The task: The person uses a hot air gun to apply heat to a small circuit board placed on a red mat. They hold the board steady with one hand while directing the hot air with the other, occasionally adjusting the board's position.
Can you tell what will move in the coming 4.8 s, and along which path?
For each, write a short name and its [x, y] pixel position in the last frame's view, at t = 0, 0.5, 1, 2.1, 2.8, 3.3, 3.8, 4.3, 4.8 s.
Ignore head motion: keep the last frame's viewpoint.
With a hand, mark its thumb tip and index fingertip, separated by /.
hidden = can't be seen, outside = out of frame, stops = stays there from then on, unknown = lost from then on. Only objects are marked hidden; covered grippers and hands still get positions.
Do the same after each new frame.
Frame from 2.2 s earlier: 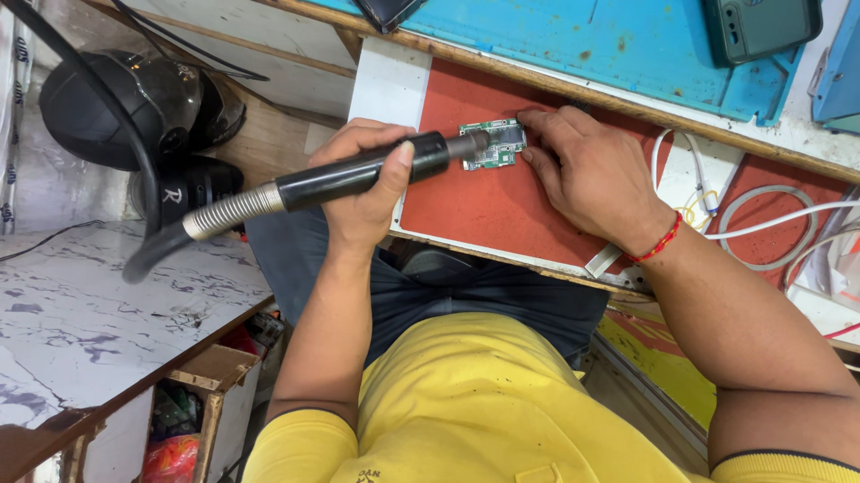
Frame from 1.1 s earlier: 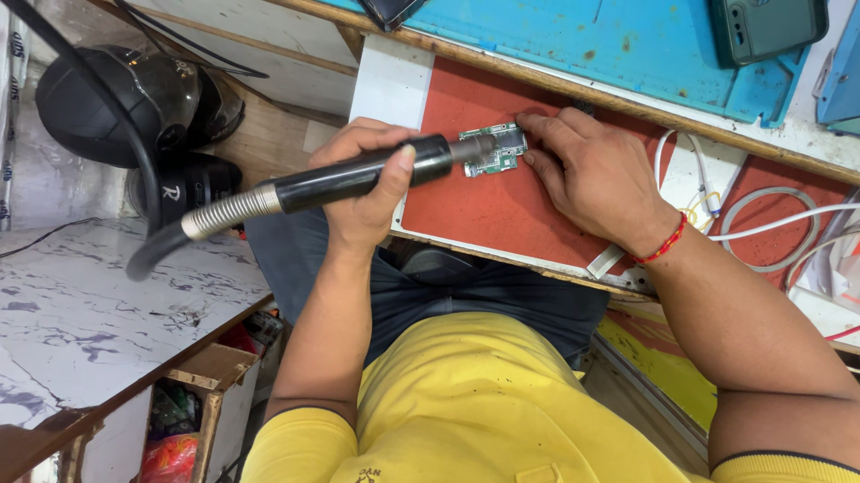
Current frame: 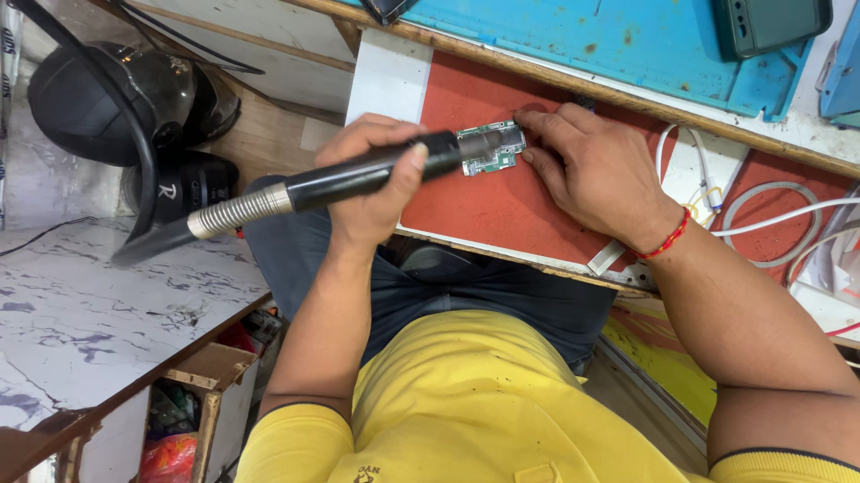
left hand: [425, 153]/[416, 137] [420, 149]/[410, 135] [417, 151]/[409, 137] [407, 147]/[402, 136] [418, 146]/[409, 137] [411, 159]/[400, 148] [417, 156]/[406, 143] [419, 145]/[411, 134] [404, 145]/[404, 134]

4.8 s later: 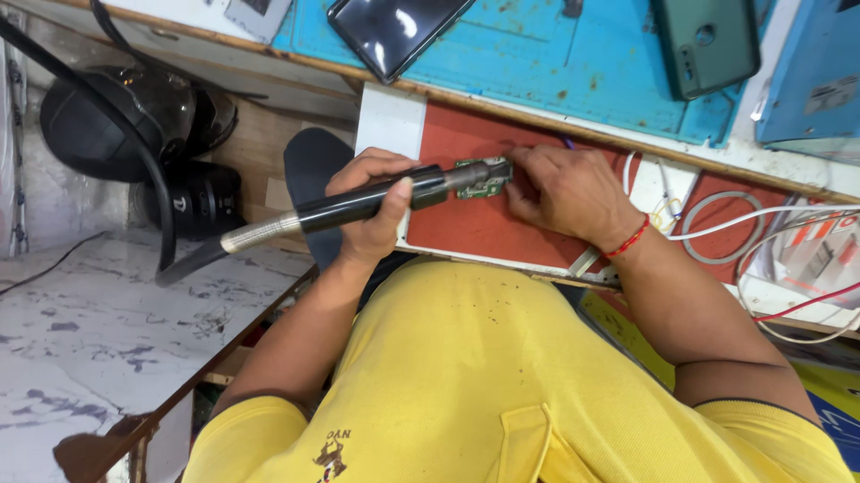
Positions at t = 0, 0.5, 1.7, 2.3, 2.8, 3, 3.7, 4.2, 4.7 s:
black hot air gun: [371, 200] [353, 195] [356, 189] [353, 148] [378, 127] [383, 131] [391, 123] [395, 43] [378, 69]
small green circuit board: [482, 177] [505, 154] [530, 149] [521, 85] stops
left hand: [408, 181]/[406, 168] [380, 176]/[389, 163] [386, 172]/[394, 159] [387, 128]/[395, 119] [414, 104]/[412, 87] [419, 111]/[415, 91] [437, 104]/[430, 82] [452, 26]/[449, 20] [429, 53]/[429, 43]
right hand: [512, 187]/[507, 154] [535, 167]/[541, 142] [557, 139]/[562, 128] [557, 94]/[558, 55] [552, 98]/[550, 60] stops

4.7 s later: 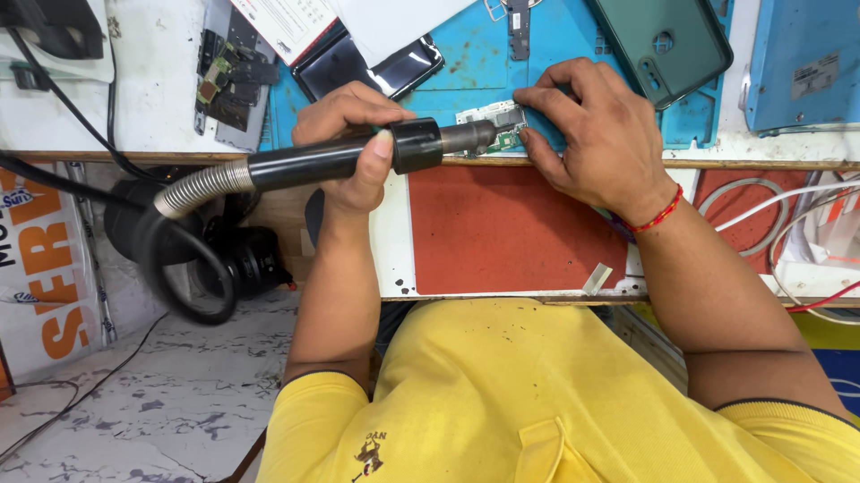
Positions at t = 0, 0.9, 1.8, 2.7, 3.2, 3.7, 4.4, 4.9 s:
black hot air gun: [347, 157] [343, 141] [359, 145] [362, 150] [357, 143] [366, 149] [365, 141] [359, 137]
left hand: [388, 135]/[390, 118] [386, 119]/[386, 108] [400, 124]/[398, 110] stops

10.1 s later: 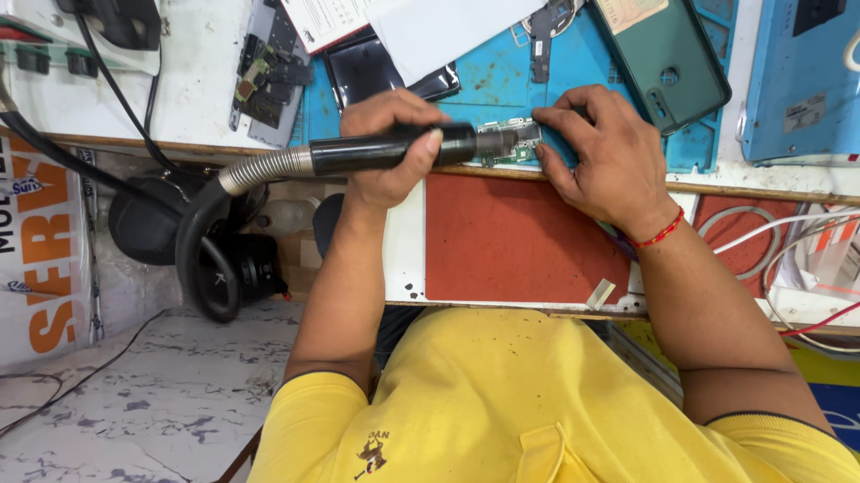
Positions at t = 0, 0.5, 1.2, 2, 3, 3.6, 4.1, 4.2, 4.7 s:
left hand: [438, 134]/[433, 122] [440, 132]/[434, 121] [444, 136]/[435, 122] [443, 134]/[436, 118] [441, 134]/[434, 123] [428, 120]/[428, 118] [426, 124]/[426, 119] [428, 124]/[427, 120] [433, 130]/[429, 121]

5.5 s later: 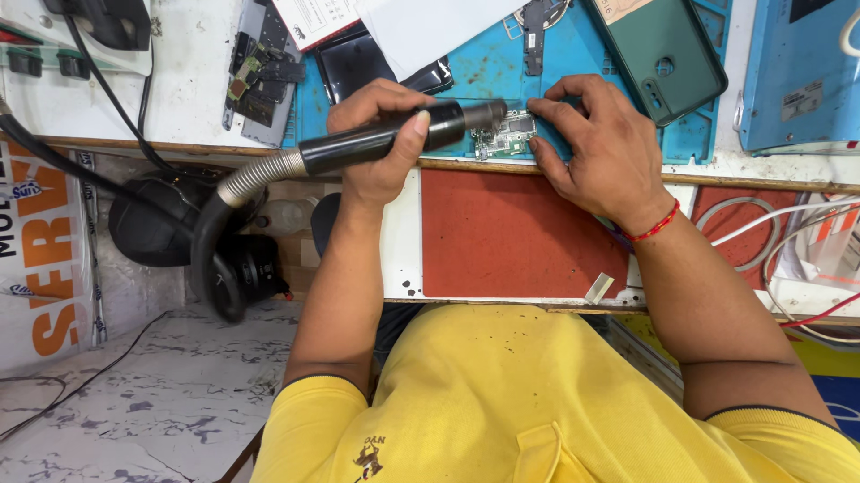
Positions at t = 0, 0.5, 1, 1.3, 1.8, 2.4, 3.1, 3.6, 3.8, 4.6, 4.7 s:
black hot air gun: [382, 140] [391, 151] [378, 144] [370, 132] [424, 29] [457, 27] [452, 34] [462, 25] [459, 24] stops
left hand: [425, 123]/[424, 116] [428, 126]/[425, 118] [420, 127]/[418, 112] [414, 112]/[429, 83] [510, 38]/[489, 46] [527, 45]/[502, 50] [520, 51]/[501, 49] [528, 45]/[506, 47] [526, 42]/[505, 44] stops
right hand: [535, 140]/[533, 107] [536, 140]/[534, 108] [535, 136]/[534, 104] [536, 134]/[535, 101] [537, 138]/[534, 101] [538, 141]/[538, 107] [537, 137]/[533, 104] [536, 134]/[540, 96] stops

